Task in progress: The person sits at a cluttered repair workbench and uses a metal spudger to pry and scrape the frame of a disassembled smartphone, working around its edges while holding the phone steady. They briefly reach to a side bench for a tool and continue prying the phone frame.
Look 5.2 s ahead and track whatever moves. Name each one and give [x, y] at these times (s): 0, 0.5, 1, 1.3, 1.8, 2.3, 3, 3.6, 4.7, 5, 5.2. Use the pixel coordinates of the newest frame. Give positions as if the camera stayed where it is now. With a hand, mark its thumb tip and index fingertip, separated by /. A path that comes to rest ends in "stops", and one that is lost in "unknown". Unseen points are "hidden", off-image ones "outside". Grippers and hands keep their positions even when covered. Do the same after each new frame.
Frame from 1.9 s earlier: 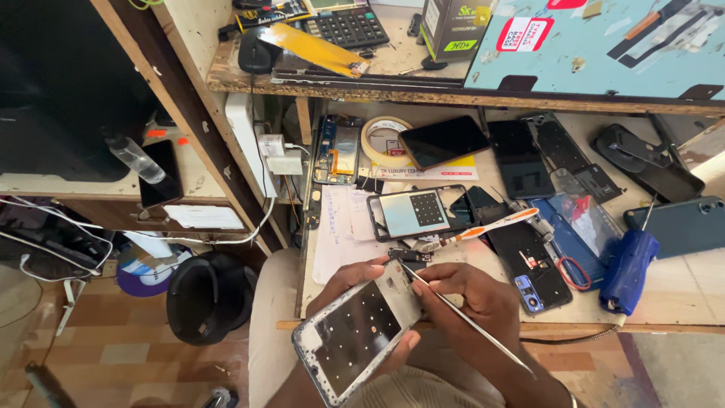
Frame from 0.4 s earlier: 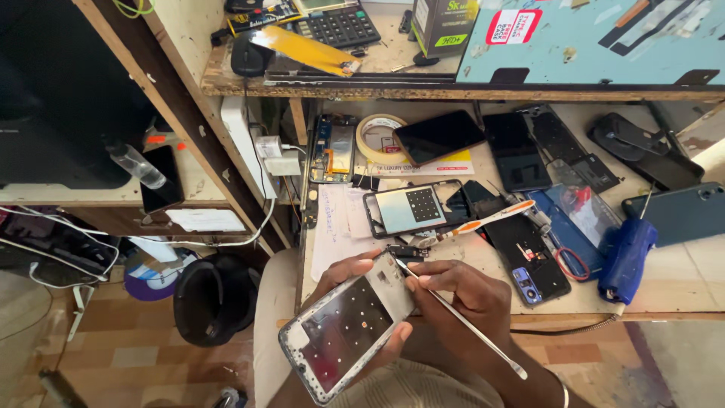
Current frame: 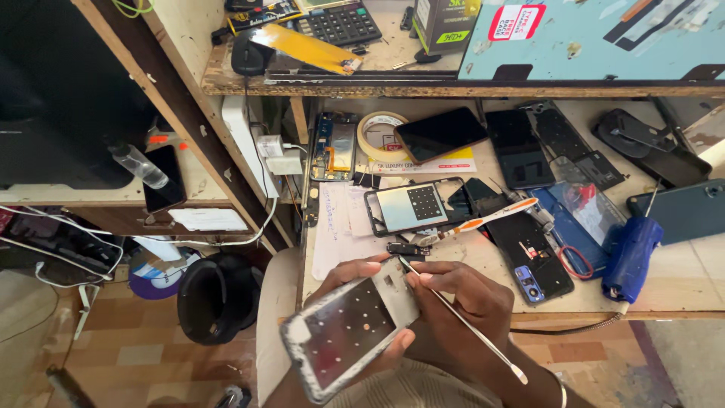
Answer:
disassembled smartphone frame: [350, 329] [350, 328] [353, 331] [345, 330] [358, 332] [368, 339] [357, 328] [388, 343] [354, 330] [352, 334] [354, 336]
metal spudger: [463, 321] [463, 322] [460, 324] [473, 310] [465, 297] [423, 305] [531, 277] [443, 308] [481, 338] [467, 330] [468, 337]
left hand: [409, 336]/[378, 268] [408, 334]/[370, 263] [409, 339]/[379, 270] [407, 347]/[377, 274] [413, 344]/[389, 275] [417, 345]/[396, 276] [412, 342]/[386, 273] [425, 347]/[404, 284] [414, 337]/[387, 277] [409, 344]/[381, 277] [413, 346]/[384, 280]
right hand: [415, 284]/[423, 281] [417, 284]/[428, 281] [412, 286]/[423, 284] [419, 290]/[431, 282] [414, 265]/[415, 248] [418, 275]/[407, 250] [463, 261]/[447, 255] [416, 272]/[421, 265] [434, 304]/[437, 289] [421, 297]/[427, 284] [420, 300]/[428, 290]

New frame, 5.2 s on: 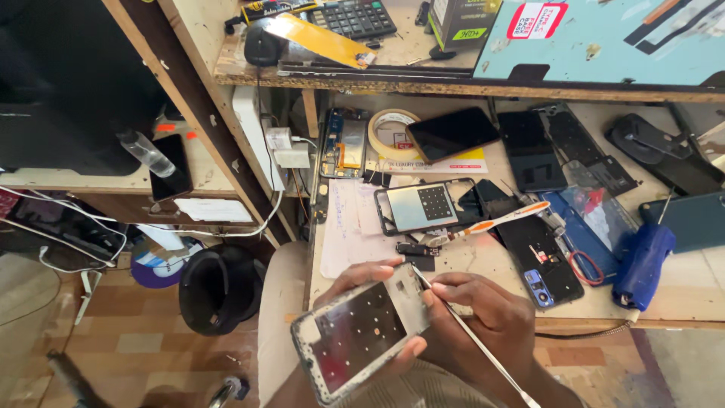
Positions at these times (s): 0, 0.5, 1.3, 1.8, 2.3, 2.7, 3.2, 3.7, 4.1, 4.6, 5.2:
disassembled smartphone frame: [361, 332] [361, 334] [360, 334] [354, 331] [355, 329] [355, 329] [349, 326] [356, 335] [353, 322] [357, 322] [370, 319]
metal spudger: [475, 337] [472, 333] [471, 336] [468, 334] [470, 328] [469, 330] [489, 321] [478, 324] [484, 253] [441, 296] [437, 277]
left hand: [420, 344]/[393, 277] [419, 342]/[390, 275] [420, 343]/[384, 270] [413, 335]/[374, 267] [414, 333]/[379, 270] [413, 335]/[377, 271] [411, 340]/[374, 264] [414, 345]/[383, 275] [411, 321]/[366, 258] [411, 317]/[368, 260] [412, 317]/[374, 262]
right hand: [427, 299]/[436, 289] [426, 296]/[435, 287] [425, 296]/[433, 286] [424, 296]/[430, 287] [424, 292]/[430, 284] [422, 293]/[428, 283] [436, 291]/[446, 284] [425, 289]/[438, 290] [482, 299]/[469, 261] [478, 339]/[460, 300] [457, 312]/[448, 281]

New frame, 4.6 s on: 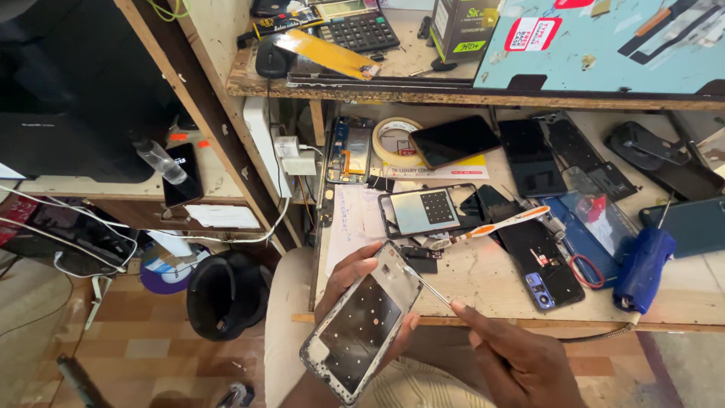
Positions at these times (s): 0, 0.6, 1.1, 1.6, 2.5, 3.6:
disassembled smartphone frame: [362, 322] [375, 320] [371, 316] [333, 303] [476, 274] [470, 301]
metal spudger: [444, 299] [441, 281] [436, 279] [490, 242] [547, 237] [548, 257]
left hand: [415, 318]/[373, 262] [415, 319]/[379, 263] [418, 313]/[379, 268] [399, 322]/[350, 255] [169, 118]/[121, 106] [216, 196]/[181, 169]
right hand: [481, 342]/[463, 303] [460, 315]/[451, 285] [461, 313]/[450, 285] [483, 276]/[474, 258] [518, 255]/[513, 246] [511, 275]/[514, 269]

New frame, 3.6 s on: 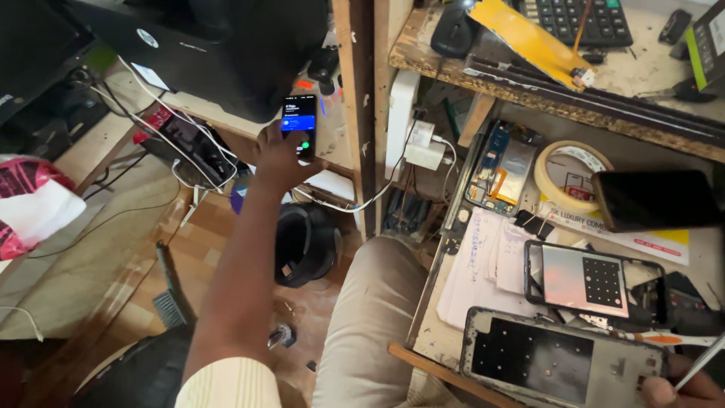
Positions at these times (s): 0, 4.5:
disassembled smartphone frame: [562, 362] [521, 315]
metal spudger: [700, 363] [657, 303]
right hand: [635, 360]/[636, 351] [610, 327]/[599, 319]

